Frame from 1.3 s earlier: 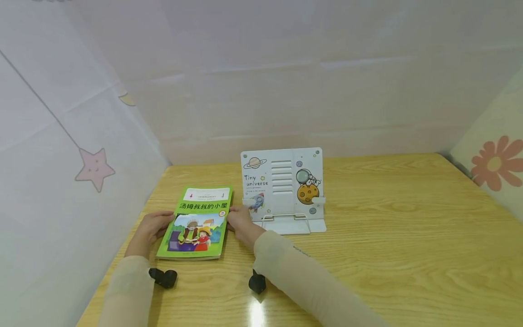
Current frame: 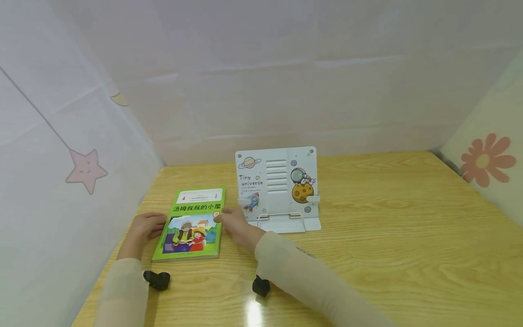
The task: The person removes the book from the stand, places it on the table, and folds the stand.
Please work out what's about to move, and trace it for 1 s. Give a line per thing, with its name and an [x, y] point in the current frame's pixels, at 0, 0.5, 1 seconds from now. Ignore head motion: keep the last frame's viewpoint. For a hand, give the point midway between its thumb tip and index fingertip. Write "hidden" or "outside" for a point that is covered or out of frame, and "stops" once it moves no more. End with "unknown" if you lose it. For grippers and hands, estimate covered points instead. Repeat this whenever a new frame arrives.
left hand: [168, 219] [165, 208] [173, 197]
right hand: [222, 215] [217, 213] [227, 204]

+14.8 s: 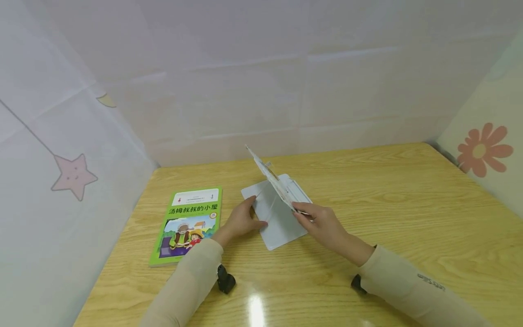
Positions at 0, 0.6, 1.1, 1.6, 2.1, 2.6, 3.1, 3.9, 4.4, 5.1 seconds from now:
white folding book stand: [279, 198] [283, 196] [285, 194] [285, 194] [286, 194] [283, 196] [279, 199] [273, 198] [273, 202] [271, 208]
left hand: [266, 210] [268, 210] [269, 211] [269, 211] [269, 212] [268, 211] [262, 201] [249, 185] [245, 197] [239, 210]
right hand: [299, 212] [310, 207] [313, 205] [314, 204] [314, 204] [309, 206] [299, 212] [287, 223] [281, 231] [280, 242]

